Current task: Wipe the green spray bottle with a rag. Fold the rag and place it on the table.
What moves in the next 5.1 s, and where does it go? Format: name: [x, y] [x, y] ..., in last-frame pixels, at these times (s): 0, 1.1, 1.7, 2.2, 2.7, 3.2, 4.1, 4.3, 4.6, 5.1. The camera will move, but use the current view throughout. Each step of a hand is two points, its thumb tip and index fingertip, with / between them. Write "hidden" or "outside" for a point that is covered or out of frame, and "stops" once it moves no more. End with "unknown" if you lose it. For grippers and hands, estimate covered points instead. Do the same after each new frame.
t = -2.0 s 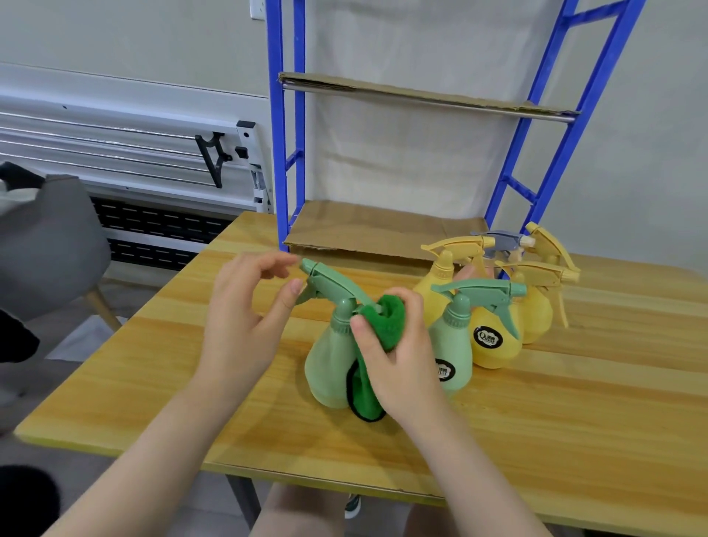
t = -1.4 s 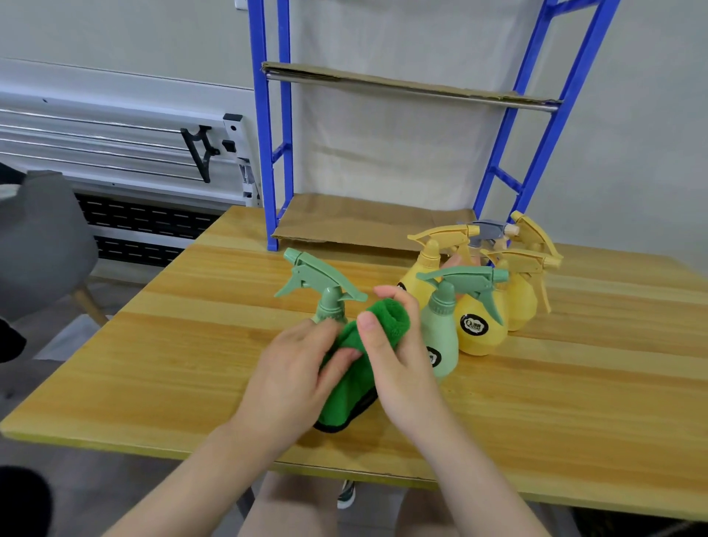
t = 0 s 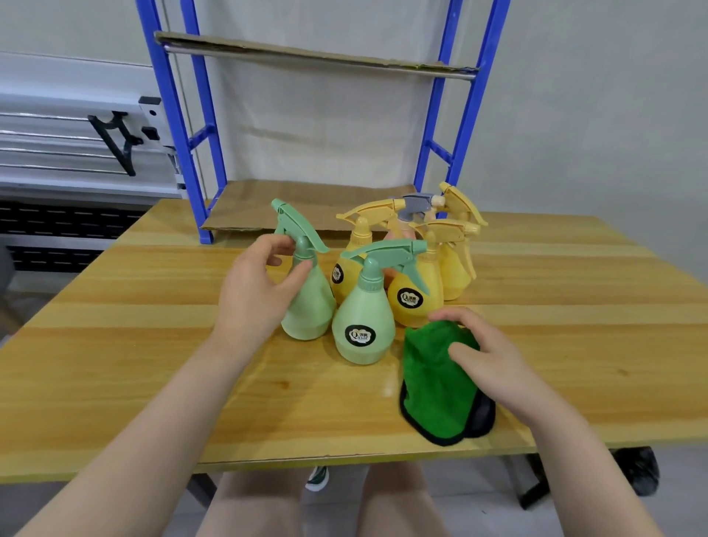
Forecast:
green rag with black trim: [440, 382] [531, 371] [561, 377] [549, 388] [560, 370] [570, 359] [569, 358] [568, 358] [570, 346] [637, 233]
left hand: [309, 261]/[296, 243] [508, 325]/[515, 314] [537, 374]/[521, 372] [549, 364]/[545, 340] [563, 329]/[575, 332] [549, 312]/[566, 316] [538, 303]/[551, 304] [539, 302]/[547, 303] [561, 262]/[571, 261] [586, 192]/[582, 180]
right hand: [451, 348]/[426, 319] [560, 365]/[541, 353] [577, 379]/[556, 375] [555, 403]/[551, 332] [562, 377]/[558, 319] [585, 350]/[590, 317] [597, 352]/[611, 358] [599, 345]/[608, 349] [606, 311]/[597, 290] [690, 208]/[659, 199]

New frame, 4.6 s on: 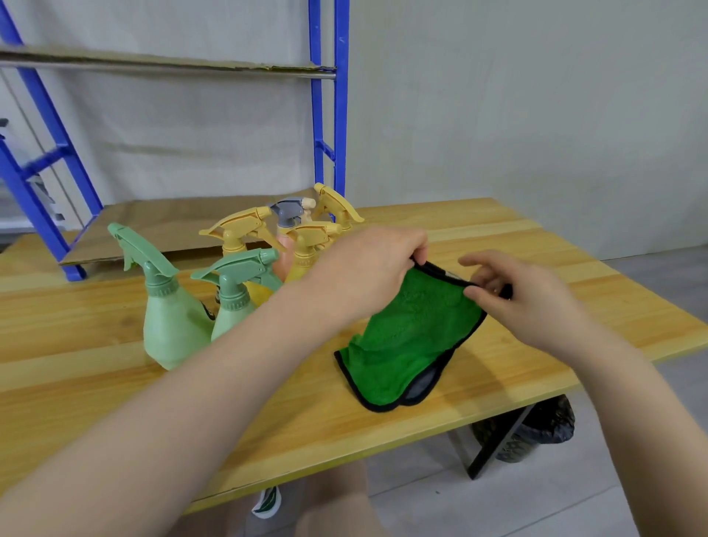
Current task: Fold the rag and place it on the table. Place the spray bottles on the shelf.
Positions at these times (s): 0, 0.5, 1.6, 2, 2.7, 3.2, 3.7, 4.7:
green rag with black trim: [412, 334] [455, 217] [436, 338] [433, 344] [465, 367] [453, 370] stops
green spray bottle: [234, 308] [234, 308] [234, 308] [234, 308] [234, 308] [234, 308] [234, 308] [222, 326]
left hand: [412, 251]/[421, 249] [427, 181]/[424, 170] [401, 298]/[399, 284] [422, 325]/[425, 299] [462, 389]/[441, 337] [432, 365]/[423, 329] [288, 378]/[297, 370] [217, 372]/[203, 321]
right hand: [465, 291]/[454, 272] [512, 186]/[489, 180] [455, 306]/[445, 299] [446, 325]/[437, 308] [490, 362]/[463, 339] [470, 347]/[454, 321] [323, 353]/[310, 339] [239, 367]/[255, 308]

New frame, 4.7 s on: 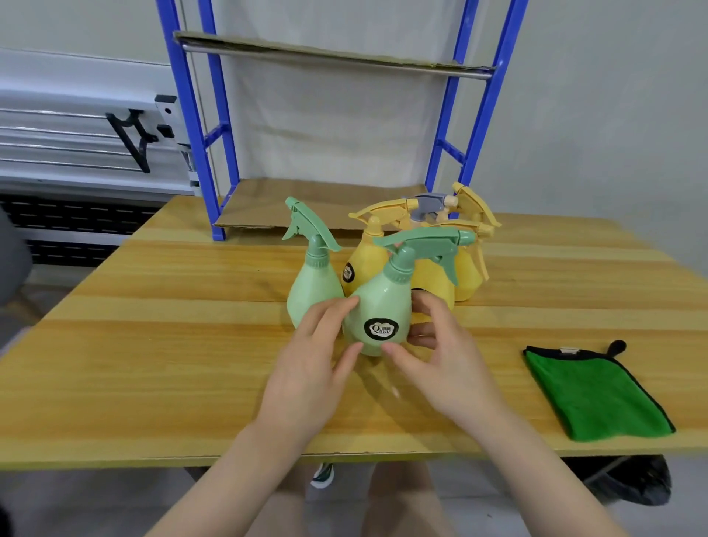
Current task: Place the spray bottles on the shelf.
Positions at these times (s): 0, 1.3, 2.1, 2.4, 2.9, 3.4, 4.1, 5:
green spray bottle: [314, 282] [314, 282] [314, 282] [314, 282] [314, 282] [317, 288] [317, 190] [331, 173]
green spray bottle: [384, 304] [258, 173] stops
left hand: [361, 344]/[357, 296] [243, 198]/[245, 177] [251, 198]/[230, 167] [253, 211]/[259, 190] [296, 309]/[310, 265] [322, 321]/[313, 263] [325, 222]/[307, 183] [341, 195]/[315, 172]
right hand: [381, 345]/[401, 293] [259, 192]/[277, 171] [262, 188]/[278, 173] [288, 177]/[286, 171] [329, 180]/[324, 190] [311, 235]/[310, 208] [317, 127]/[309, 108] [340, 132]/[333, 123]

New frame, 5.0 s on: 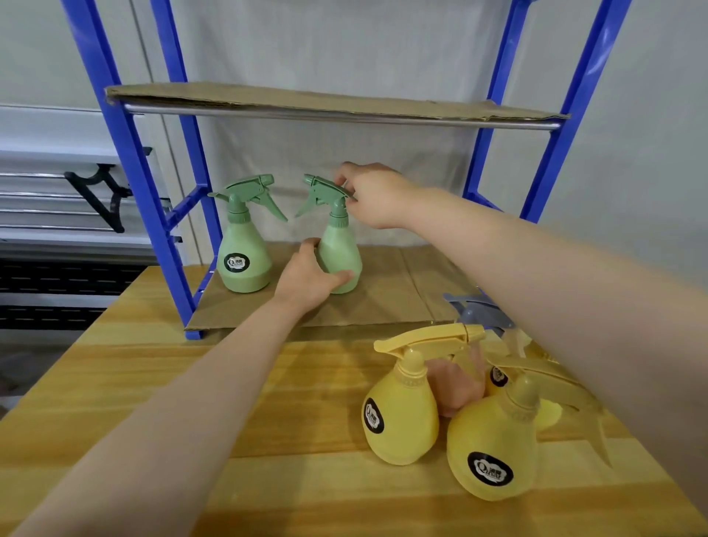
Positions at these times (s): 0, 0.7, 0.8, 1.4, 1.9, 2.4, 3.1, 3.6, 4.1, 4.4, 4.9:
pink spray bottle with gray nozzle: [456, 374] [456, 374] [456, 374] [480, 399] [461, 307] [435, 262] [428, 249] [435, 254] [426, 257] stops
yellow spray bottle: [403, 407] [403, 407] [403, 407] [403, 407] [403, 407] [403, 407] [403, 407] [403, 407] [407, 411] [408, 410] [308, 297]
left hand: [353, 273]/[318, 241] [335, 293]/[320, 272] [349, 304]/[342, 291] [424, 367]/[432, 359] [427, 322]/[429, 284] [422, 271]/[413, 244] [416, 257]/[403, 232] [395, 277]/[395, 252] [380, 370]/[396, 364] [434, 472]/[398, 375] [339, 363]/[286, 283]
right hand: [350, 199]/[340, 185] [413, 235]/[408, 234] [426, 249]/[424, 251] [475, 324]/[464, 300] [470, 244]/[462, 232] [445, 208]/[437, 198] [448, 198]/[448, 181] [458, 216]/[443, 204] [440, 375]/[431, 327] [432, 349]/[419, 329] [368, 325]/[395, 257]

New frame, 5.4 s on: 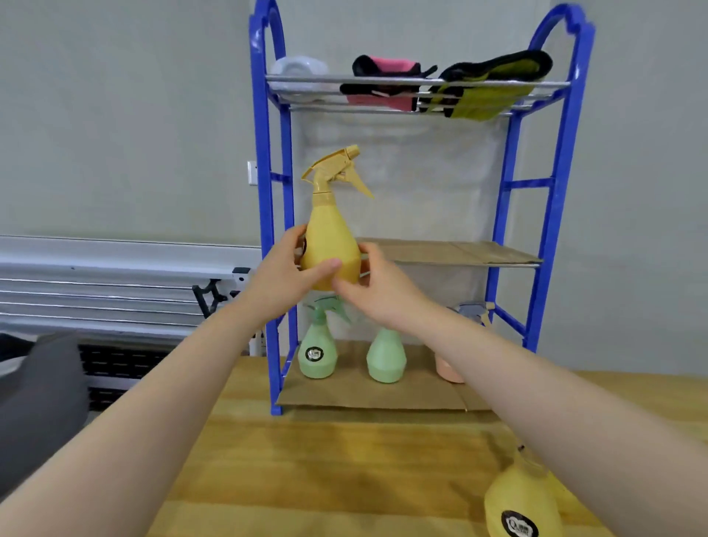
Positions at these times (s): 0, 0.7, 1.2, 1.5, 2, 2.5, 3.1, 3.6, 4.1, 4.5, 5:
yellow spray bottle: [330, 237] [322, 211] [312, 209] stops
yellow spray bottle: [523, 500] [523, 500] [523, 500] [523, 500] [523, 500] [523, 500] [522, 490] [511, 435] [473, 266] [424, 214] [400, 213]
left hand: [340, 258]/[316, 224] [323, 242]/[305, 224] [314, 263]/[307, 259] [315, 272]/[309, 253] [343, 338]/[341, 300] [472, 494]/[457, 434] outside/[486, 481] [482, 523]/[490, 452] [394, 324]/[398, 279] [362, 285]/[365, 256] [357, 282]/[361, 263]
right hand: [328, 275]/[350, 246] [318, 243]/[337, 214] [305, 237]/[327, 209] [319, 241]/[341, 209] [390, 300]/[394, 272] [561, 471]/[567, 441] outside/[554, 486] [486, 489]/[533, 426] [453, 297]/[488, 258] [409, 242]/[438, 209] [388, 234]/[415, 214]

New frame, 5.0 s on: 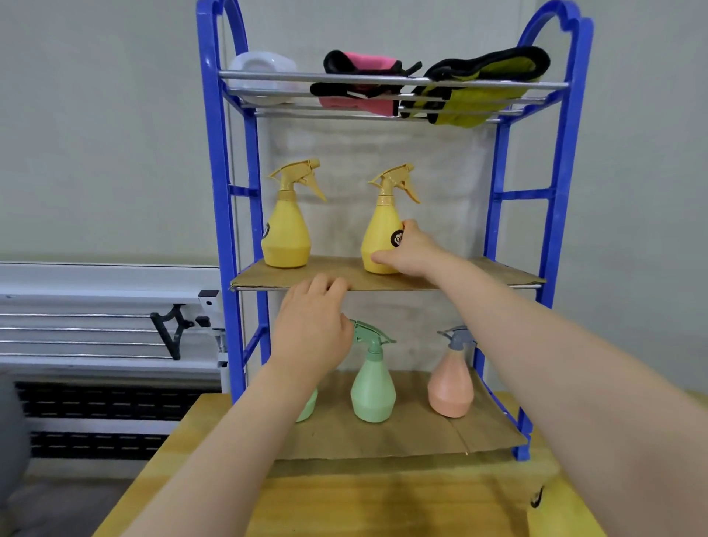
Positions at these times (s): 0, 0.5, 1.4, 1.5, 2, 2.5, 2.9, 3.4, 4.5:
yellow spray bottle: [562, 512] [562, 512] [562, 512] [562, 512] [562, 512] [576, 515] [574, 454] [532, 239] [474, 229]
left hand: [336, 315]/[341, 292] [337, 313]/[342, 284] [408, 392]/[406, 343] [438, 428]/[436, 374] outside/[535, 487] outside/[546, 503] outside/[543, 456] [427, 328]/[419, 276] [409, 326]/[407, 287]
right hand: [371, 255]/[400, 231] [368, 252]/[401, 226] [455, 379]/[458, 345] [488, 409]/[486, 373] outside/[632, 523] outside/[591, 507] [551, 509]/[581, 459] [515, 275]/[550, 244] [459, 250]/[491, 232]

